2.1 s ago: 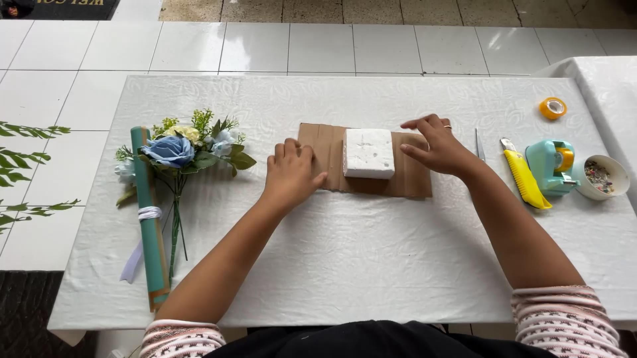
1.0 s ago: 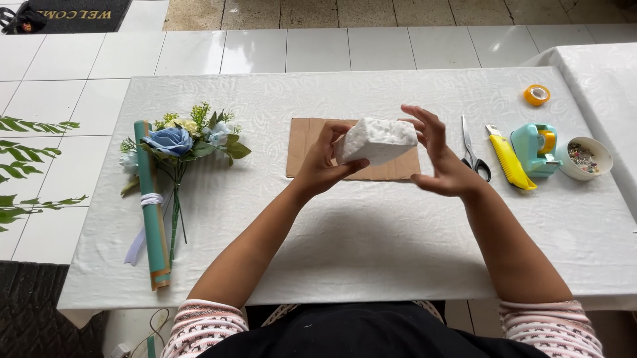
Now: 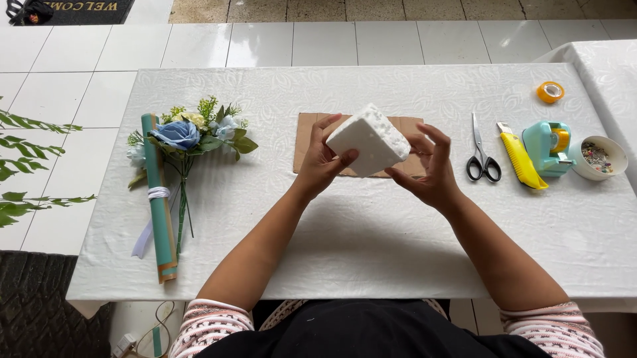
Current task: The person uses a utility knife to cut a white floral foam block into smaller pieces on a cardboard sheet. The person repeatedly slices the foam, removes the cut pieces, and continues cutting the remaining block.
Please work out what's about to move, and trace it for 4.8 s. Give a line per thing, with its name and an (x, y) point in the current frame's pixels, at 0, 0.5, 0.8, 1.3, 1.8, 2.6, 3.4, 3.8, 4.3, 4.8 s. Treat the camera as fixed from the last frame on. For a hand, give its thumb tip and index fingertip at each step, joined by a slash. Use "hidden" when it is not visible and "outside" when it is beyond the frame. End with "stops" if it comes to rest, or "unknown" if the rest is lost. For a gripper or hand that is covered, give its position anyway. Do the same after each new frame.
white foam block: (367, 140) (370, 146) (364, 143) (383, 128) (386, 120) (399, 117) (366, 120) (360, 126) (359, 127) (369, 133)
yellow utility knife: (521, 158) (521, 158) (521, 158) (521, 158) (521, 158) (521, 158) (517, 150) (507, 138) (439, 144) (428, 141)
left hand: (357, 156)/(339, 119) (373, 190)/(336, 116) (375, 178)/(325, 138) (303, 108)/(335, 92) (327, 90)/(349, 62) (373, 147)/(362, 88) (363, 152)/(345, 96) (355, 157)/(340, 103) (357, 155)/(341, 102) (360, 161)/(347, 112)
right hand: (388, 171)/(420, 126) (388, 167)/(405, 164) (409, 166)/(405, 130) (396, 146)/(414, 109) (419, 125)/(423, 89) (427, 121)/(443, 88) (512, 168)/(529, 146) (527, 127)/(520, 121) (454, 146)/(438, 141) (429, 149)/(424, 139)

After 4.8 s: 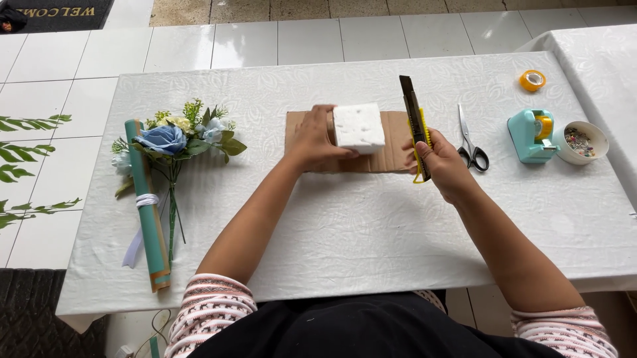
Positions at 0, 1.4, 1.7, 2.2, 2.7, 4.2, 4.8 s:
white foam block: (358, 127) (346, 107) (349, 104) (349, 102) (353, 109) (357, 110) (358, 110)
yellow utility knife: (417, 133) (410, 153) (405, 136) (415, 119) (425, 130) (394, 146) (394, 146)
left hand: (351, 156)/(335, 108) (344, 121)/(330, 97) (344, 123)/(345, 94) (344, 123)/(344, 92) (348, 126)/(347, 94) (375, 90)/(353, 86) (375, 91)/(352, 96)
right hand: (419, 141)/(413, 131) (410, 138)/(407, 144) (402, 128)/(407, 129) (408, 106)/(405, 120) (411, 125)/(419, 130) (385, 148)/(390, 149) (385, 146)/(392, 152)

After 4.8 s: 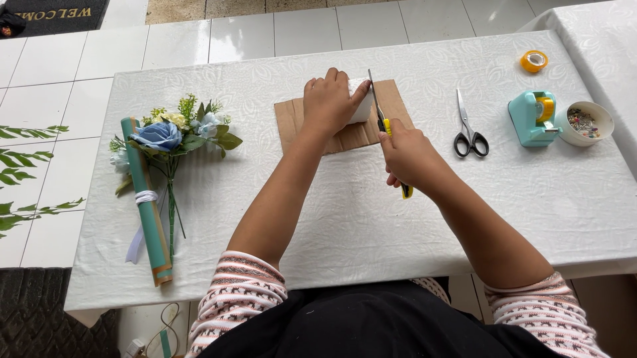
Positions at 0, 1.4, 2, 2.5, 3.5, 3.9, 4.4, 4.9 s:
right hand: (379, 136)/(387, 141) (385, 134)/(390, 137) (380, 120)/(382, 132) (387, 134)/(392, 147) (383, 130)/(393, 141) (384, 135)/(391, 147) (383, 137)/(388, 150) (381, 141)/(387, 153)

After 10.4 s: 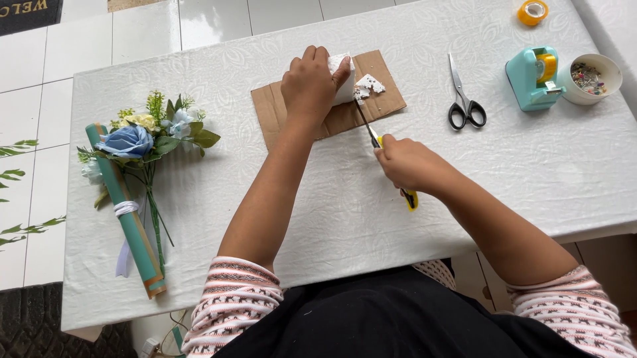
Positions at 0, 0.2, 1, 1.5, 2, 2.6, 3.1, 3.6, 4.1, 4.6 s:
yellow utility knife: (384, 150) (382, 126) (372, 133) (374, 131) (396, 125) (398, 118) (378, 120) (375, 126) stops
left hand: (347, 59)/(322, 68) (346, 59)/(321, 68) (347, 59)/(322, 68) (346, 59)/(322, 67) (352, 85)/(325, 77) (340, 112)/(332, 60) (353, 89)/(339, 70) (350, 81)/(345, 72) (350, 76)/(346, 72) (348, 76)/(343, 73)
right hand: (377, 149)/(387, 164) (377, 126)/(387, 143) (365, 132)/(374, 147) (365, 126)/(373, 140) (390, 126)/(395, 134) (391, 121)/(397, 123) (370, 120)/(378, 130) (365, 130)/(375, 126) (368, 121)/(380, 135) (368, 123)/(380, 137)

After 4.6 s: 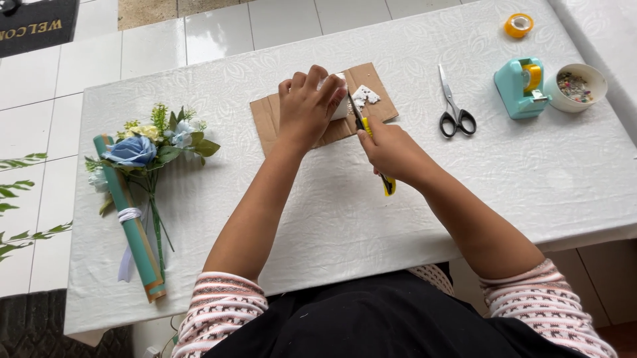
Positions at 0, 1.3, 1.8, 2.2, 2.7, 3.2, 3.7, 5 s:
white foam block: (329, 96) (328, 97) (325, 96) (309, 93) (303, 70) (319, 89) (316, 87) (243, 106)
yellow utility knife: (368, 133) (367, 152) (372, 161) (370, 155) (380, 114) (381, 98) (388, 92) (421, 96)
left hand: (341, 88)/(336, 85) (341, 89)/(335, 85) (336, 82)/(327, 80) (293, 70)/(289, 64) (283, 84)/(272, 71) (316, 110)/(298, 75) (322, 126)/(326, 129) (226, 103)/(216, 108)
right hand: (359, 131)/(371, 144) (361, 149)/(371, 163) (366, 158)/(376, 171) (362, 153)/(374, 165) (371, 120)/(371, 122) (371, 102)/(371, 105) (371, 93)/(375, 93) (407, 95)/(432, 84)

